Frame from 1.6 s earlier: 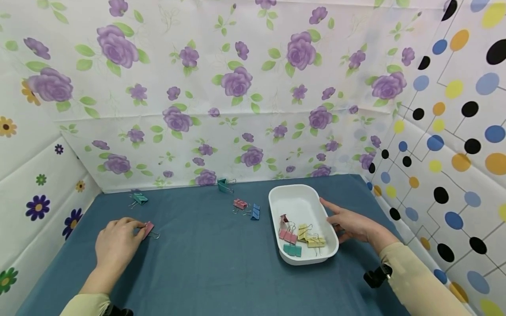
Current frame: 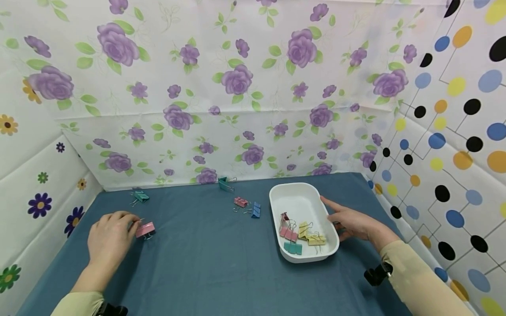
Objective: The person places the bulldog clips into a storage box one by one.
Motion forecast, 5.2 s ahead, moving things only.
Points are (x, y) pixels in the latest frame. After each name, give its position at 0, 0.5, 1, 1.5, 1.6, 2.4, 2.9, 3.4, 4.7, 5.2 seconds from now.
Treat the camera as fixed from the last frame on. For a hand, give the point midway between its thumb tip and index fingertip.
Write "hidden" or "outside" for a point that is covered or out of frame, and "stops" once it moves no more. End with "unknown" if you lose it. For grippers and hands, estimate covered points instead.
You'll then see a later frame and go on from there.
pink binder clip: (145, 229) (149, 227) (158, 223) (163, 220) (164, 219) (176, 213) (183, 208) (191, 203) (211, 193) (225, 191)
left hand: (140, 221) (144, 219) (153, 215) (158, 213) (159, 212) (170, 207) (177, 201) (185, 195) (205, 185) (219, 183)

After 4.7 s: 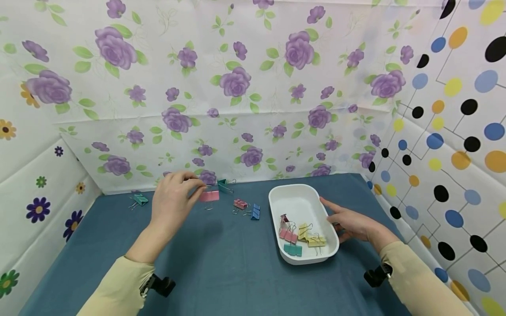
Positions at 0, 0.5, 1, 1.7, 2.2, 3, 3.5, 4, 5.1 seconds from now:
pink binder clip: (210, 196) (224, 194) (241, 193) (265, 195) (276, 195) (288, 197) (294, 201) (296, 204) (284, 214)
left hand: (203, 188) (218, 185) (235, 184) (259, 185) (271, 185) (284, 186) (290, 189) (293, 193) (283, 185)

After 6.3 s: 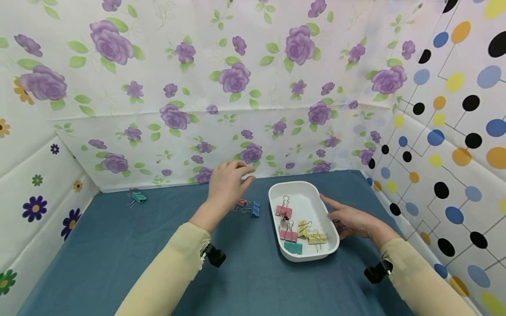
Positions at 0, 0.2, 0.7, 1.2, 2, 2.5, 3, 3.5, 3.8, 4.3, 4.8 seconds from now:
left hand: (252, 175) (246, 176) (236, 181) (229, 185) (228, 193) (231, 199) stops

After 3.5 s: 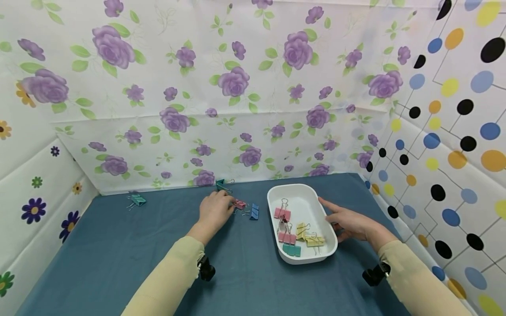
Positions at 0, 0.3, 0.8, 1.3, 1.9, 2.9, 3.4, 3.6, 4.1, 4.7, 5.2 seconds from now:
pink binder clip: (240, 205) (240, 204) (240, 204) (238, 205) (236, 205) (233, 207) (229, 209) (228, 209) (226, 207) (224, 206) (222, 205)
left hand: (232, 203) (232, 203) (231, 204) (230, 204) (228, 204) (225, 203) (224, 202) (224, 202) (222, 200) (219, 200) (217, 199)

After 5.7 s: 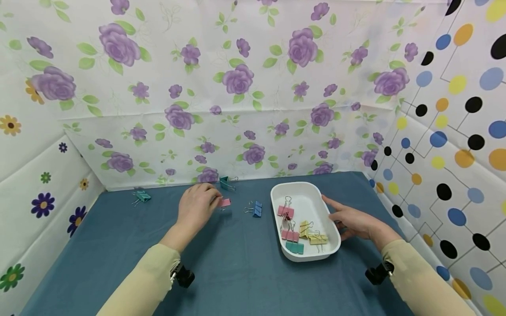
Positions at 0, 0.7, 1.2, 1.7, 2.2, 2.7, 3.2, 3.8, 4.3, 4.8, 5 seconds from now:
pink binder clip: (224, 203) (229, 196) (242, 192) (252, 190) (262, 191) (272, 190) (282, 191) (292, 193) (295, 198) (296, 201) (297, 202)
left hand: (219, 197) (223, 191) (235, 187) (246, 185) (256, 184) (265, 185) (276, 185) (286, 187) (290, 191) (291, 194) (292, 194)

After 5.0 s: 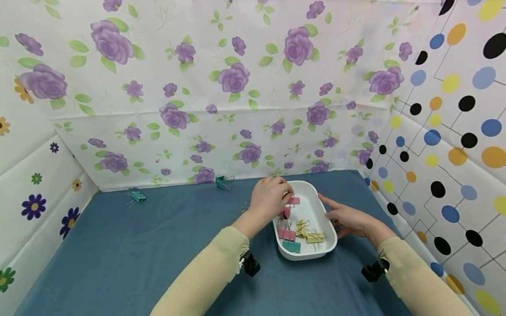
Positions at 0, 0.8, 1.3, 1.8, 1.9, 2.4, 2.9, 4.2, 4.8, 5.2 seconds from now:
pink binder clip: (293, 201) (290, 211) (294, 216) stops
left hand: (288, 194) (290, 193) (284, 190) (276, 185) (273, 184) (262, 183) (249, 184) (238, 197) (244, 202) (244, 202)

